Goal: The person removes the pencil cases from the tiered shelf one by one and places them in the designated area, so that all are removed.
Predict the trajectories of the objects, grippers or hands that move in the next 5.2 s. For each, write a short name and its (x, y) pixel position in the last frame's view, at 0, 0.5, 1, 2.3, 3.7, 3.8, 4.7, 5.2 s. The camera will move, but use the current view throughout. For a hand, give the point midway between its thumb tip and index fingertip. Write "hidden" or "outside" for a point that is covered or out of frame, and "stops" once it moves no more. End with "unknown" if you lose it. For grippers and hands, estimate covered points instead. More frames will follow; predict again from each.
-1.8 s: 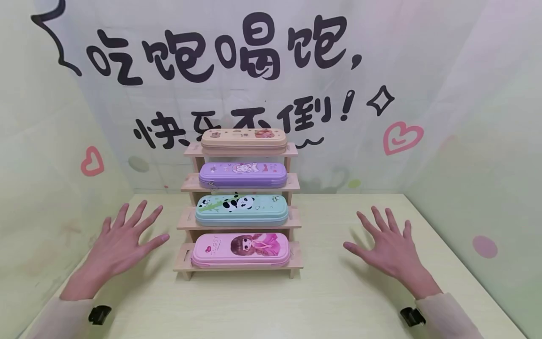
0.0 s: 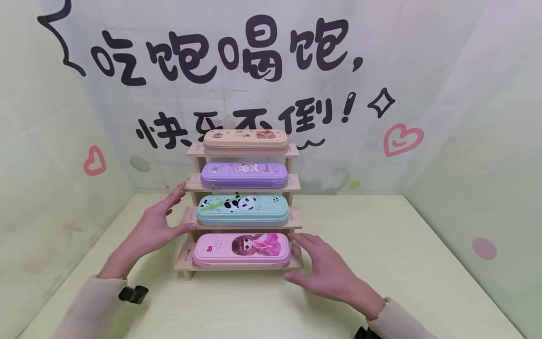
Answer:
pink pencil case with girl picture: (242, 250) (242, 249) (242, 249) (245, 252) (268, 259) (273, 260) (347, 257) (357, 237)
right hand: (288, 256) (278, 251) (278, 251) (280, 255) (301, 260) (305, 260) (382, 260) (389, 240)

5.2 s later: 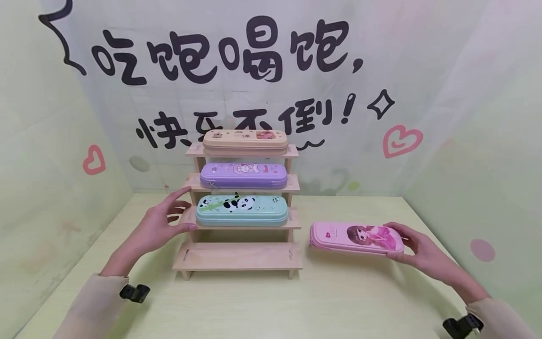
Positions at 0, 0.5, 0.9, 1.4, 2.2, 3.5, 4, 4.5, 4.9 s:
pink pencil case with girl picture: (356, 238) (351, 227) (349, 221) (347, 218) (346, 217) (343, 213) stops
right hand: (387, 241) (380, 227) (376, 220) (373, 218) (371, 215) (371, 210) (346, 214) (317, 217) (303, 211)

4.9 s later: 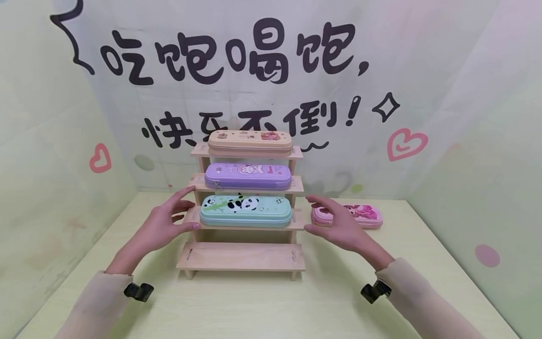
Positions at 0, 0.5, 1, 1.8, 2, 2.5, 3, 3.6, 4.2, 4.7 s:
mint green panda pencil case: (246, 210) (246, 210) (246, 210) (247, 211) (247, 211) (250, 215) (250, 214) (251, 215) (259, 220) (272, 224)
right hand: (306, 213) (290, 212) (284, 213) (279, 211) (277, 212) (281, 214) (279, 214) (281, 216) (290, 219) (304, 223)

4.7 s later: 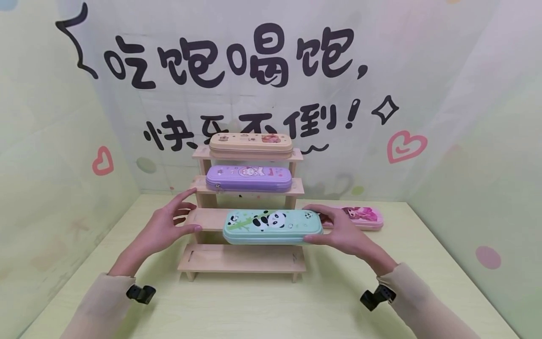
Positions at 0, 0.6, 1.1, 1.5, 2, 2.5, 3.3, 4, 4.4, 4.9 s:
mint green panda pencil case: (273, 226) (300, 225) (335, 224) (359, 224) (361, 234) (357, 238) stops
right hand: (304, 225) (333, 225) (368, 226) (392, 228) (392, 235) (388, 236) stops

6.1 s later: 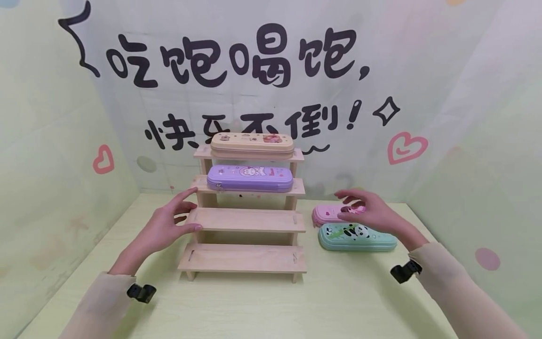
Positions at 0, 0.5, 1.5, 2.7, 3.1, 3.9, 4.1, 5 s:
purple cartoon pencil case: (250, 178) (250, 178) (250, 178) (252, 179) (252, 180) (258, 181) (260, 182) (287, 193)
right hand: (339, 207) (305, 187) (283, 178) (283, 180) (283, 180) (288, 180) (291, 181) (321, 192)

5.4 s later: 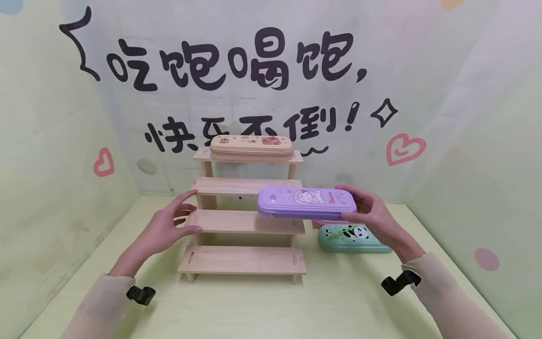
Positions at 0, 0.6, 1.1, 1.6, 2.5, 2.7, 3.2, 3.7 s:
purple cartoon pencil case: (307, 202) (340, 219) (365, 237) (376, 255) (374, 262) stops
right hand: (340, 202) (374, 221) (400, 237) (411, 254) (408, 260) (408, 261) stops

